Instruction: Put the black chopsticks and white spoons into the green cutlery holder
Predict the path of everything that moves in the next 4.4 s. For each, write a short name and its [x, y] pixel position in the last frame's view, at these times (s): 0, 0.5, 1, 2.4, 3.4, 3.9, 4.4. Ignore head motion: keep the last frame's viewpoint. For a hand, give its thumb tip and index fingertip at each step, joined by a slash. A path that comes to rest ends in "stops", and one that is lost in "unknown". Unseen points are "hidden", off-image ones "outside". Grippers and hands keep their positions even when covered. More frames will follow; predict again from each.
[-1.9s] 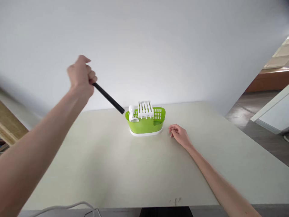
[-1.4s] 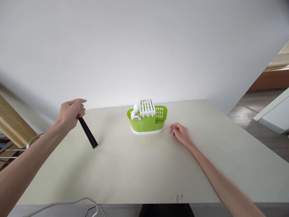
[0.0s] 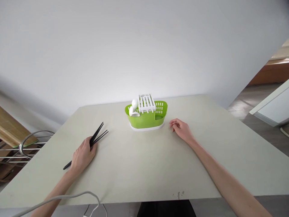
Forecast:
bunch of black chopsticks: [89, 145] [82, 155] [83, 154] [80, 162] stops
white spoon: [134, 113] [134, 113] [134, 113] [130, 107] [135, 109] [133, 108] [133, 107]
left hand: [97, 142]/[93, 138] [94, 151]/[87, 144] [85, 148]/[83, 141] [136, 113]/[133, 96] [132, 104]/[133, 98] [138, 115]/[135, 98] [137, 109]/[136, 103]

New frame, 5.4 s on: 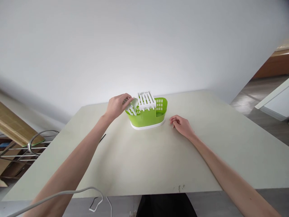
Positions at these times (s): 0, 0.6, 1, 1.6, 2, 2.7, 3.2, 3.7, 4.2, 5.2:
white spoon: [130, 108] [126, 106] [118, 125] [109, 144] [112, 143] [114, 142] [114, 139] [101, 145] [90, 162] [90, 162]
white spoon: [132, 108] [128, 107] [120, 124] [111, 144] [115, 142] [116, 140] [118, 141] [105, 149] [98, 154] [98, 154]
white spoon: [135, 105] [135, 105] [135, 105] [135, 105] [135, 105] [135, 105] [135, 105] [135, 105] [135, 105] [125, 101]
left hand: [133, 99]/[131, 101] [125, 90]/[121, 99] unknown

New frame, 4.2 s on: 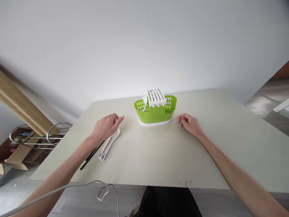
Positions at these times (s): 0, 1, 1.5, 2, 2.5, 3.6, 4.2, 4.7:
green cutlery holder: [155, 109] [155, 109] [155, 109] [155, 109] [155, 109] [138, 103] [114, 103] [114, 102]
white spoon: [145, 102] [135, 96] [117, 137] [117, 145] stops
left hand: [123, 117]/[117, 124] [129, 87]/[127, 90] [125, 121]/[123, 123] [126, 131]/[125, 133] [125, 130]/[125, 130] [140, 105]/[137, 96] [115, 105]/[110, 96] [158, 125]/[160, 118]

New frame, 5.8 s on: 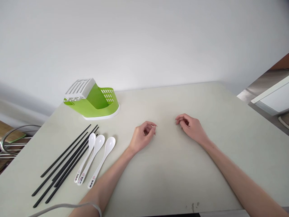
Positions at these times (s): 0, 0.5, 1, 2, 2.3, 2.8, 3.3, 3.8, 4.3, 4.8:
left hand: [156, 127]/[156, 128] [156, 127]/[156, 128] [156, 127]/[156, 128] [156, 128]/[157, 128] [156, 128]/[157, 128] [156, 128]/[157, 128] [157, 128]/[157, 128] [157, 128]/[157, 128] [156, 130]/[158, 129] [108, 144]/[110, 138]

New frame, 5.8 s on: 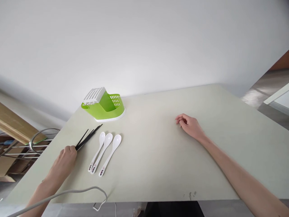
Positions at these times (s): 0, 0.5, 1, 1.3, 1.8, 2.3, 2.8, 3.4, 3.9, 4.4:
bunch of black chopsticks: [77, 148] [72, 142] [87, 124] [103, 124] [138, 130] [144, 135] [149, 139] [156, 144] stops
white spoon: [98, 151] [98, 151] [98, 151] [98, 151] [98, 151] [98, 151] [98, 151] [98, 151] [98, 151] [109, 140]
white spoon: [102, 153] [102, 153] [102, 153] [102, 153] [102, 153] [102, 153] [102, 153] [102, 153] [102, 153] [113, 144]
white spoon: [110, 155] [110, 155] [110, 155] [110, 155] [110, 155] [110, 155] [110, 155] [110, 155] [110, 155] [116, 148]
left hand: [74, 155]/[75, 157] [74, 148]/[73, 147] [91, 129]/[95, 137] [122, 127]/[116, 142] [143, 125]/[140, 139] unknown

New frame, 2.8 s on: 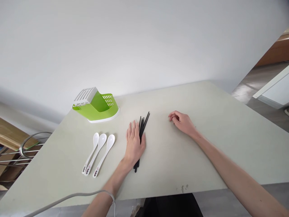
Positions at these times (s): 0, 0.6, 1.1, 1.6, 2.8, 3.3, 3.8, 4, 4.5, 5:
white spoon: [91, 153] [91, 153] [91, 153] [103, 142] [146, 134] [161, 133] [167, 133] [166, 133] [164, 136] [164, 136]
white spoon: [96, 154] [96, 154] [96, 154] [106, 146] [147, 136] [163, 134] [169, 137] [168, 138] [167, 141] [167, 141]
white spoon: [104, 156] [104, 156] [104, 156] [108, 150] [148, 137] [164, 135] [170, 141] [170, 143] [168, 147] [168, 147]
left hand: [143, 135]/[139, 122] [111, 141]/[104, 132] [105, 152]/[91, 143] [112, 149]/[106, 140] [147, 136]/[145, 144] [163, 136]/[160, 140] [170, 141]/[165, 139] [171, 143]/[163, 139] [112, 106]/[100, 95] [99, 103]/[91, 96]
right hand: [174, 118]/[169, 118] [175, 119]/[170, 118] [175, 119]/[170, 119] [175, 119]/[170, 119] [175, 119]/[170, 118] [177, 115]/[173, 114] stops

